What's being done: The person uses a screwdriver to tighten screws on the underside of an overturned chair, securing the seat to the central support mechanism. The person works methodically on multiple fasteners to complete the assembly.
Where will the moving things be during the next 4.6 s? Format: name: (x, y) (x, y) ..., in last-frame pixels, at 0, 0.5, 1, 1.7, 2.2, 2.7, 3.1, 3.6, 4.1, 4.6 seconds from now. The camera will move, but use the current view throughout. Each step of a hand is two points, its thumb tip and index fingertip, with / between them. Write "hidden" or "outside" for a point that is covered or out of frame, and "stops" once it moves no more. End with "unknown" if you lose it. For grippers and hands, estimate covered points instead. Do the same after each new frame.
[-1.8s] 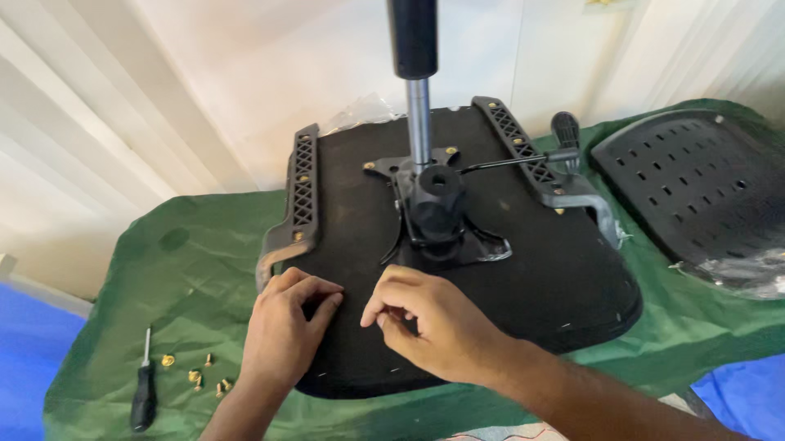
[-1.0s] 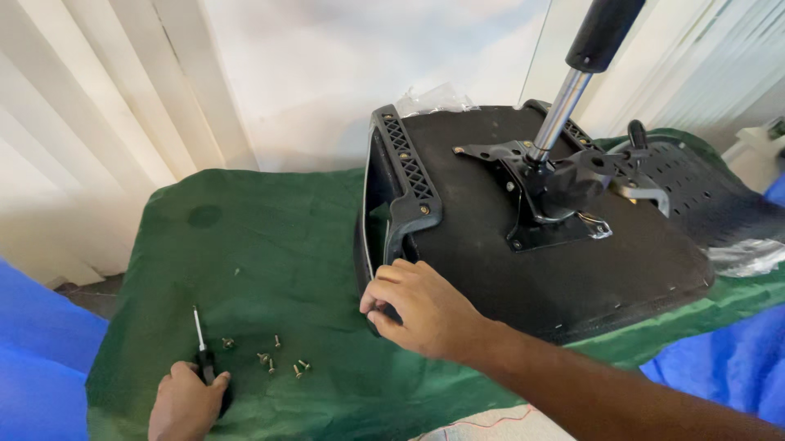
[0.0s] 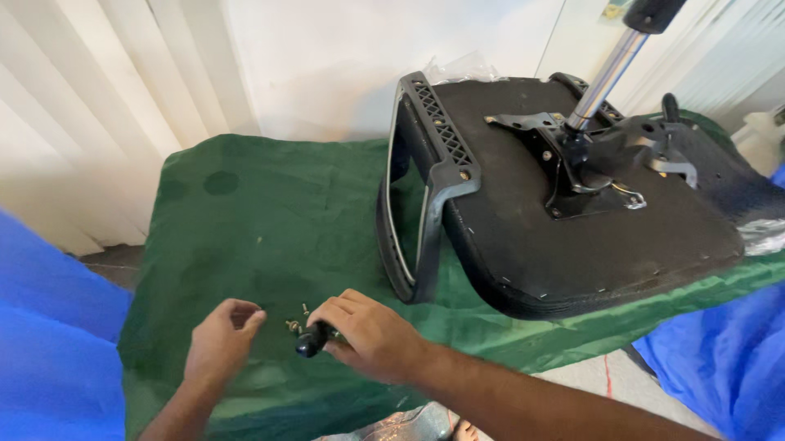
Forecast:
black-handled screwdriver: (315, 338) (356, 286) (633, 92) (771, 109) (767, 115) (766, 115) (768, 114) (751, 124) (745, 125) (755, 121)
left hand: (264, 309)/(255, 307) (260, 301)/(252, 301) (451, 204)/(450, 200) (514, 211)/(507, 214) (514, 217)/(505, 220) (514, 215)/(505, 219) (516, 218)/(508, 221) (518, 221)/(509, 222) (519, 226)/(509, 222) (522, 226)/(515, 225)
right hand: (330, 352)/(312, 327) (326, 314)/(325, 295) (505, 136)/(510, 130) (609, 120)/(602, 110) (608, 119)/(604, 112) (609, 119)/(603, 114) (610, 117)/(608, 114) (606, 114)/(607, 110) (598, 121)/(602, 117) (596, 122)/(600, 115)

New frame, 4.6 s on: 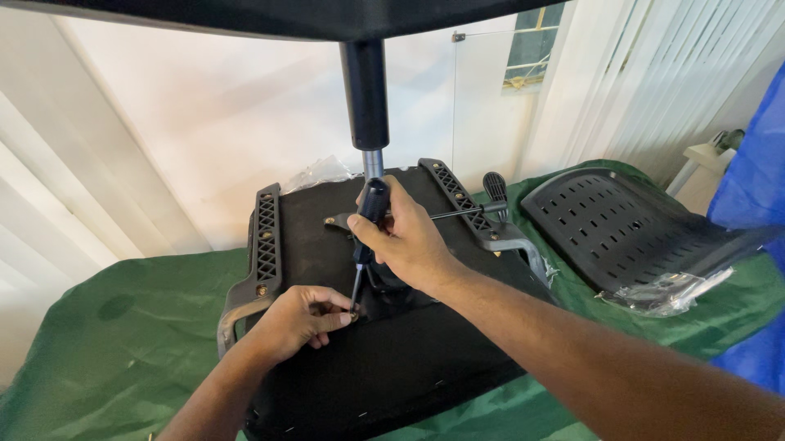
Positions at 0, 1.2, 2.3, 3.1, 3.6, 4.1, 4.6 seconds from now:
black-handled screwdriver: (365, 241) (341, 249) (321, 263) (319, 264) (325, 258) stops
left hand: (352, 319)/(354, 316) (294, 292)/(270, 258) (301, 289)/(268, 250) stops
right hand: (350, 221)/(364, 210) (320, 228)/(304, 206) (299, 229)/(319, 218) (313, 227)/(310, 213) (323, 222)/(325, 220) (309, 223)/(331, 221) (312, 216)/(328, 214)

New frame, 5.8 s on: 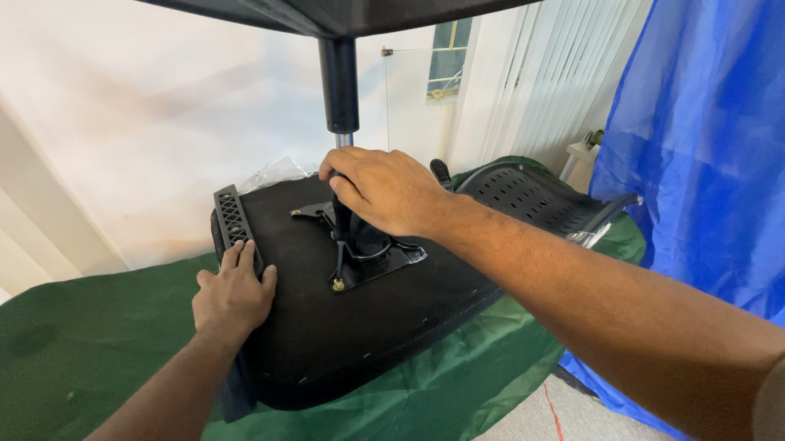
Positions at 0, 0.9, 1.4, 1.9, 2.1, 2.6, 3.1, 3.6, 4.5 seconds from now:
right hand: (333, 180)/(330, 179) (321, 186)/(327, 184) (335, 188)/(338, 184) (340, 180)/(351, 177) (356, 179)/(356, 176) (330, 177)/(330, 177) (321, 174)/(328, 174) (336, 187)/(348, 186) (338, 182)/(328, 173)

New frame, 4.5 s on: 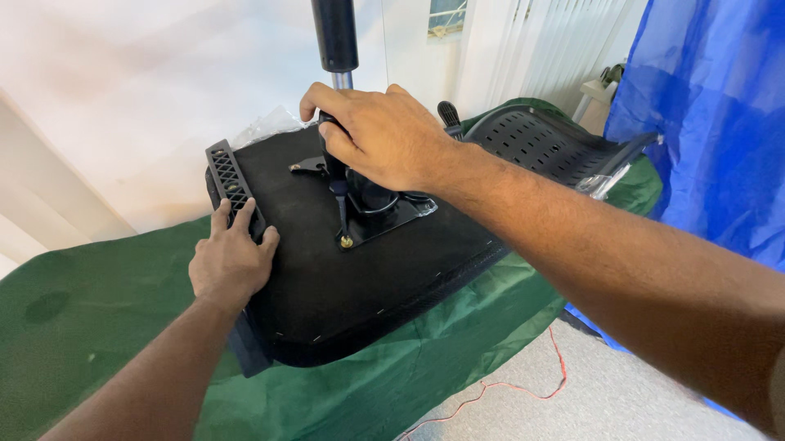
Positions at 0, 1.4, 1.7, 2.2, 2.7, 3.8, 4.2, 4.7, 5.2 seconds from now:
right hand: (332, 128)/(321, 120) (318, 116)/(307, 109) (323, 132)/(323, 126) (326, 133)/(336, 135) (329, 127)/(337, 136) (321, 123)/(328, 127) (318, 139)/(329, 135) (316, 130)/(322, 129) (324, 124)/(326, 126)

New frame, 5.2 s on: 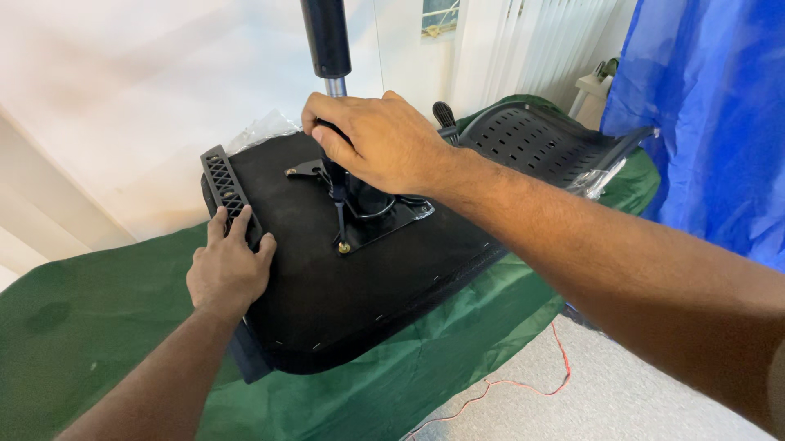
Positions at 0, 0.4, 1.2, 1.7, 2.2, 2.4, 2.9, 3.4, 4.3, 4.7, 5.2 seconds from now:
right hand: (320, 132)/(322, 134) (325, 132)/(315, 129) (321, 131)/(311, 128) (312, 129)/(320, 137) (326, 139)/(324, 136) (327, 136)/(313, 130) (326, 138)/(316, 135) (326, 134)/(315, 128) (326, 144)/(339, 145) (323, 140)/(329, 139) (324, 143)/(316, 133)

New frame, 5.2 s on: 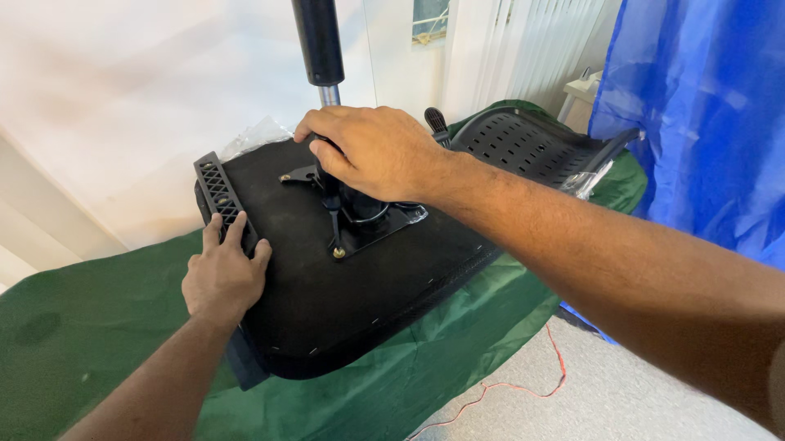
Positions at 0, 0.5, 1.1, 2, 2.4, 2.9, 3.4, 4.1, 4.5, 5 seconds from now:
right hand: (317, 147)/(309, 137) (329, 146)/(320, 145) (326, 149)/(308, 146) (313, 153)/(325, 149) (310, 153)/(314, 149) (310, 150)/(307, 143) (322, 150)/(314, 148) (313, 151)/(326, 150) (319, 154)/(314, 149) (311, 151)/(313, 146)

